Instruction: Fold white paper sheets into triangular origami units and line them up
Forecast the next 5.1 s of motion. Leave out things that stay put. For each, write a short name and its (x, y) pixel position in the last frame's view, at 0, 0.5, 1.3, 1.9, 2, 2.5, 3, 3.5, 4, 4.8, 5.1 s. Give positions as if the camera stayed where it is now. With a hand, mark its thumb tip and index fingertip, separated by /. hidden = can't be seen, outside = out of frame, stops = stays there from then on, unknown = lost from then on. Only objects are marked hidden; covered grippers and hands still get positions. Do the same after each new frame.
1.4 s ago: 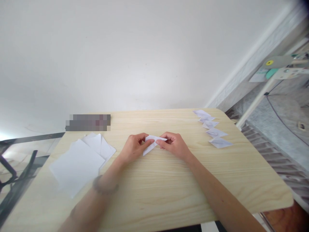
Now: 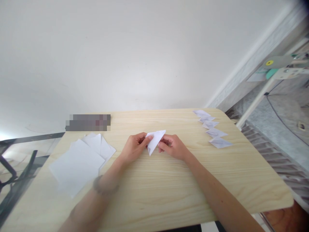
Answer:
folded white origami paper: (154, 140) (154, 142) (154, 148) (153, 146) (153, 146) (152, 147) (153, 145) (157, 138) (154, 137) (154, 140) (153, 142)
left hand: (152, 138)/(150, 146) (150, 134)/(153, 145) (152, 137)/(153, 144) (150, 137)/(154, 140) (150, 137)/(154, 139) (151, 138)/(155, 140) (151, 138)/(154, 136) (152, 142)/(154, 137) (148, 134)/(148, 132) (149, 137)/(153, 133) (152, 138)/(154, 135)
right hand: (159, 145)/(156, 146) (158, 144)/(161, 149) (160, 143)/(162, 148) (162, 144)/(155, 145) (162, 144)/(156, 145) (156, 142)/(158, 146) (157, 140)/(161, 146) (162, 135)/(164, 142) (160, 137)/(164, 144) (159, 140)/(166, 150) (158, 141)/(164, 151)

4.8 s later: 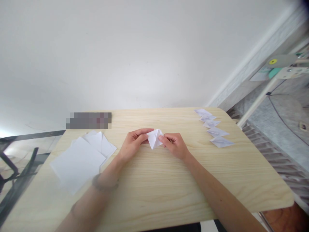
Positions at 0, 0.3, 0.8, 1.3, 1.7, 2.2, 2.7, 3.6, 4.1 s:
left hand: (150, 135)/(155, 131) (153, 136)/(155, 133) (154, 138)/(155, 131) (156, 143)/(156, 137) (157, 146)/(156, 146) (157, 148)/(157, 148) (154, 136)/(156, 141) (154, 139)/(155, 132) (156, 144)/(157, 138)

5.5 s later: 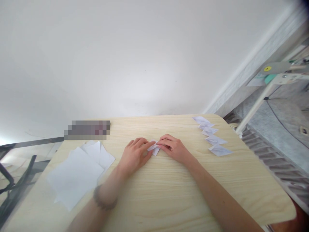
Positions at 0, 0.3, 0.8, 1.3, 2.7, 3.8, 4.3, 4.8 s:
folded white origami paper: (155, 149) (155, 148) (155, 146) (152, 145) (154, 147) (152, 143) stops
left hand: (152, 151)/(155, 145) (152, 151)/(156, 146) (151, 147)/(152, 144) (151, 147)/(152, 145) (153, 144)/(153, 140) (152, 145)/(151, 140) (153, 147)/(150, 138) (152, 145)/(151, 142)

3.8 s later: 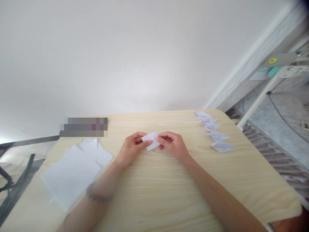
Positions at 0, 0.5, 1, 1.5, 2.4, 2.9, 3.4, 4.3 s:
left hand: (151, 142)/(150, 136) (153, 145)/(149, 135) (152, 142)/(150, 138) (148, 142)/(148, 138) (149, 142)/(150, 141) (148, 139)/(149, 138) (151, 142)/(148, 141) (152, 146)/(154, 145)
right hand: (157, 140)/(157, 138) (158, 142)/(158, 139) (157, 143)/(158, 142) (157, 142)/(155, 134) (161, 141)/(158, 142) (161, 138)/(158, 138) (160, 139)/(160, 139) (156, 145)/(158, 152)

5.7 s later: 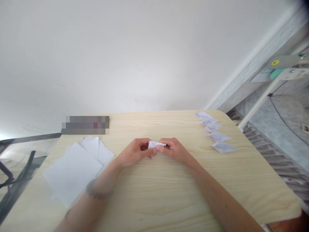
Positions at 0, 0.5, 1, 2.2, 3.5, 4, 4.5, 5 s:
left hand: (157, 150)/(157, 153) (157, 149)/(157, 154) (152, 140)/(152, 146) (153, 141)/(157, 141) (155, 146)/(157, 142) (153, 143)/(155, 141) (152, 140)/(153, 139) (150, 138)/(150, 136)
right hand: (158, 148)/(162, 154) (160, 144)/(167, 150) (159, 148)/(160, 147) (158, 144)/(159, 145) (160, 145)/(157, 145) (157, 144)/(156, 142) (159, 140)/(158, 141) (155, 148)/(155, 140)

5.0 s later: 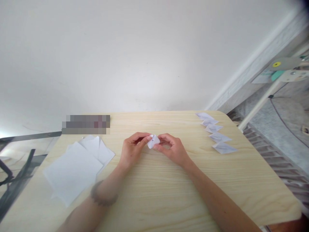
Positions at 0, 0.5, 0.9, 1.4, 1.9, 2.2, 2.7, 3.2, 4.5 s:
left hand: (151, 138)/(151, 136) (152, 139)/(152, 137) (151, 140)/(152, 139) (151, 139)/(152, 138) (145, 135)/(144, 133) (153, 148)/(155, 138) (148, 142)/(151, 139) (148, 142)/(152, 141) (150, 145)/(151, 144)
right hand: (155, 148)/(156, 140) (156, 147)/(156, 142) (157, 146)/(155, 142) (161, 141)/(158, 141) (168, 136)/(165, 134) (165, 139)/(161, 137) (165, 139)/(161, 136) (161, 144)/(155, 140) (158, 148)/(158, 144)

